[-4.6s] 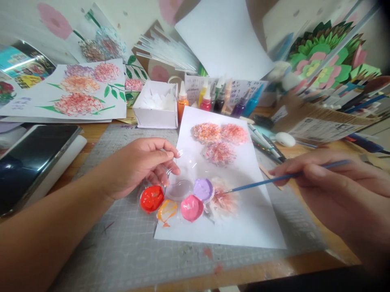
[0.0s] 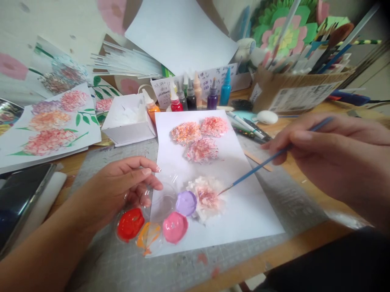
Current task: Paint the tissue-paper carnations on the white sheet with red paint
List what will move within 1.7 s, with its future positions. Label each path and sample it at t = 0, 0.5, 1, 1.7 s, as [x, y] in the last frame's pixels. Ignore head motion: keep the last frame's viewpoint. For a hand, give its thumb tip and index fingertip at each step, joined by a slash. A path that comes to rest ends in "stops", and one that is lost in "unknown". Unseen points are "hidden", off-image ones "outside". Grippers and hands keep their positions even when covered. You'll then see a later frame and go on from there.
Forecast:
thin blue paintbrush: [275, 157] [274, 157] [266, 158] [265, 154]
right hand: [285, 138]/[282, 145] [284, 136]/[279, 146] [280, 136]/[275, 147] [277, 145]/[273, 151]

